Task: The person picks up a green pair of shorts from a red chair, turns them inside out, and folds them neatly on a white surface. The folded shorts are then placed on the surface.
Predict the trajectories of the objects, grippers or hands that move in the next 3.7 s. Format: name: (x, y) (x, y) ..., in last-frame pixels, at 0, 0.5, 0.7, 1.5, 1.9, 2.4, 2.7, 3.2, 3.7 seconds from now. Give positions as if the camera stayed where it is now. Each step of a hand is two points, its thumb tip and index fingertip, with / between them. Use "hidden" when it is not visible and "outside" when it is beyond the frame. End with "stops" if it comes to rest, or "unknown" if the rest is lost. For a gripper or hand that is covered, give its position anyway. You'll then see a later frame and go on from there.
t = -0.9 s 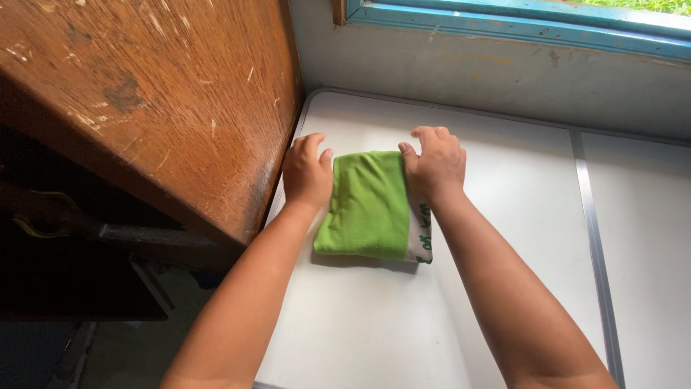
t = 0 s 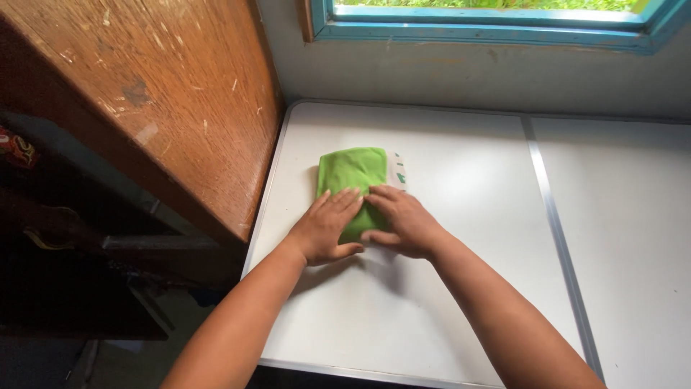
green shorts with grey stripe: (361, 197) (381, 210) (405, 232) (401, 243) (399, 243) (437, 232) (492, 194) (674, 176) outside
left hand: (361, 253)/(362, 200) (354, 241)/(358, 210) (374, 197)/(362, 173) (380, 247)/(367, 218) (394, 254)/(372, 241) (421, 238)/(392, 184) (483, 203)/(467, 154) (665, 185)/(657, 136) outside
right hand: (369, 240)/(366, 198) (411, 203)/(410, 185) (440, 184)/(447, 167) (433, 228)/(448, 213) (425, 249)/(439, 239) (464, 243)/(497, 197) (523, 207)/(543, 168) outside outside

